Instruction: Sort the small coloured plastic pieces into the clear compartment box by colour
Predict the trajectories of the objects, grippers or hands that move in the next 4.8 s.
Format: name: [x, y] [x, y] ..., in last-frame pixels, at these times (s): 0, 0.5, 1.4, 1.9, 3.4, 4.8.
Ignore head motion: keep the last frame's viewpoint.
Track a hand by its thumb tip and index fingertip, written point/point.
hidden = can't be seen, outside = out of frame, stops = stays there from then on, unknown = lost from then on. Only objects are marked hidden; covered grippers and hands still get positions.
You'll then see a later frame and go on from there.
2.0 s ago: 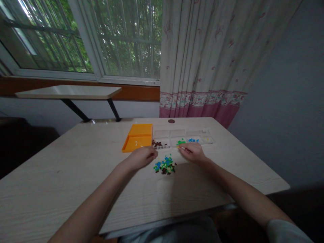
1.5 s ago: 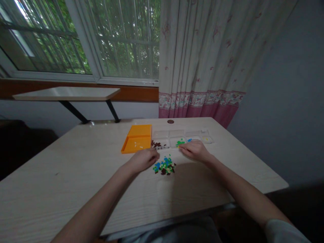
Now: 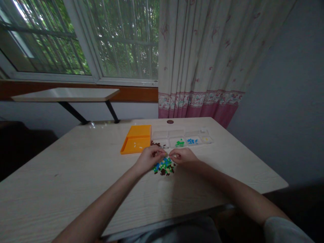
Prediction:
small pale yellow plastic piece: [168, 155] [168, 154] [174, 151] [176, 149] hidden hidden
right hand: [172, 157]/[170, 156] [169, 156]/[170, 155] [176, 152]/[175, 151] [177, 150]/[177, 149] [187, 153]/[183, 150] [171, 157]/[171, 156]

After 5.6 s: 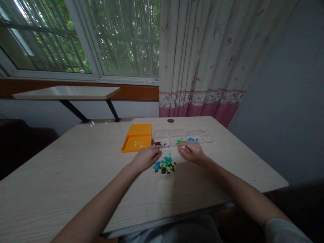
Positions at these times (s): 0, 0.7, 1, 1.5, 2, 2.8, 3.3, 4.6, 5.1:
small pale yellow plastic piece: [179, 147] [192, 136] [210, 135] hidden hidden hidden hidden hidden hidden
small pale yellow plastic piece: hidden hidden hidden hidden [169, 155] [175, 149] [181, 145] hidden hidden
left hand: [159, 155]/[160, 156] [160, 156]/[160, 159] [159, 156]/[161, 158] [159, 156]/[160, 158] [167, 155]/[168, 156] [164, 155]/[170, 152] [161, 155]/[165, 156] [161, 155]/[162, 156] [170, 155]/[169, 158]
right hand: [179, 149]/[178, 148] [193, 138]/[191, 137] [211, 134]/[210, 135] [197, 135]/[195, 135] [171, 157]/[169, 156] [176, 150]/[174, 148] [181, 145]/[179, 144] [176, 152]/[174, 151] [171, 156]/[169, 155]

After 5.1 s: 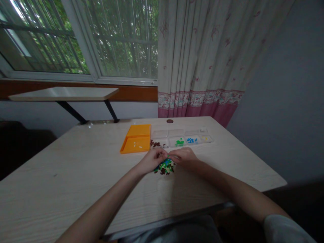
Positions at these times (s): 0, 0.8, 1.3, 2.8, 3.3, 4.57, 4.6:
small pale yellow plastic piece: [168, 155] [177, 148] [178, 147] hidden hidden hidden hidden
left hand: [169, 155]/[168, 159] [154, 161]/[155, 164] [154, 160]/[155, 162] [154, 160]/[157, 162] [162, 158]/[160, 161] [154, 162]/[154, 165] [155, 162]/[154, 165]
right hand: [170, 157]/[169, 156] [178, 149]/[177, 148] [178, 148]/[177, 147] [175, 152]/[173, 151] [172, 156]/[170, 155] [176, 149]/[174, 148] [176, 149]/[174, 148]

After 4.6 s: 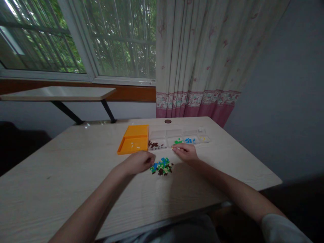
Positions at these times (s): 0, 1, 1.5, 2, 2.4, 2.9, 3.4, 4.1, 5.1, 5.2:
small pale yellow plastic piece: [173, 148] [202, 136] hidden hidden hidden hidden hidden hidden hidden hidden
small pale yellow plastic piece: hidden hidden [158, 149] [165, 158] [175, 147] [177, 146] hidden hidden hidden hidden
small green plastic piece: hidden hidden hidden hidden hidden hidden hidden [162, 155] [174, 147] [175, 146]
left hand: [152, 163]/[151, 166] [149, 162]/[150, 164] [158, 153]/[158, 155] [164, 159]/[164, 161] [151, 163]/[150, 165] [149, 169]/[149, 169] [147, 162]/[149, 165] [162, 156]/[160, 159] [152, 173]/[150, 171] [152, 173]/[151, 171]
right hand: [174, 150]/[171, 148] [204, 137]/[202, 137] [184, 142]/[181, 141] [168, 161]/[167, 160] [175, 149]/[173, 147] [177, 147]/[175, 146] [193, 137]/[191, 137] [168, 157]/[166, 151] [176, 149]/[174, 148] [176, 148]/[174, 147]

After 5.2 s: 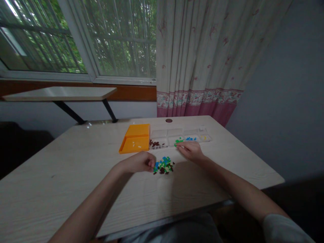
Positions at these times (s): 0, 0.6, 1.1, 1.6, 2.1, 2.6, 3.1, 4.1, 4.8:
small green plastic piece: [176, 145] [180, 138] hidden hidden hidden hidden hidden hidden hidden
small white plastic piece: hidden hidden hidden hidden [168, 155] [164, 151] [161, 146] [138, 139] hidden
small dark brown plastic piece: hidden hidden hidden hidden hidden [174, 163] [173, 164] [172, 158] [169, 155]
left hand: [154, 172]/[152, 170] [152, 168]/[151, 169] [149, 169]/[150, 169] [159, 157]/[158, 158] [168, 158]/[166, 157] [164, 152]/[163, 153] [160, 149]/[160, 149] [138, 141]/[139, 141] [167, 157]/[169, 156]
right hand: [178, 147]/[176, 146] [183, 141]/[180, 139] [180, 146]/[176, 145] [171, 158]/[168, 157] [170, 158]/[168, 156] [173, 157]/[171, 155] [177, 166]/[174, 165] [173, 158]/[174, 159] [170, 155]/[170, 158]

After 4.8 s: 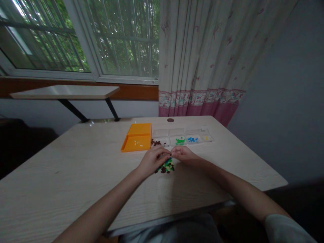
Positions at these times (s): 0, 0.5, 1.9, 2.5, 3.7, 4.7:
small dark brown plastic piece: [171, 154] [170, 154] [154, 140] hidden hidden hidden
small green plastic piece: hidden hidden hidden [169, 155] [173, 148] [179, 139]
left hand: [169, 156]/[170, 155] [168, 156]/[170, 154] [153, 142]/[154, 140] [169, 156]/[169, 157] [164, 154]/[165, 154] [160, 154]/[160, 156]
right hand: [172, 154]/[172, 157] [171, 153]/[170, 156] [174, 157]/[172, 156] [171, 156]/[169, 153] [175, 151]/[172, 149] [182, 142]/[180, 139]

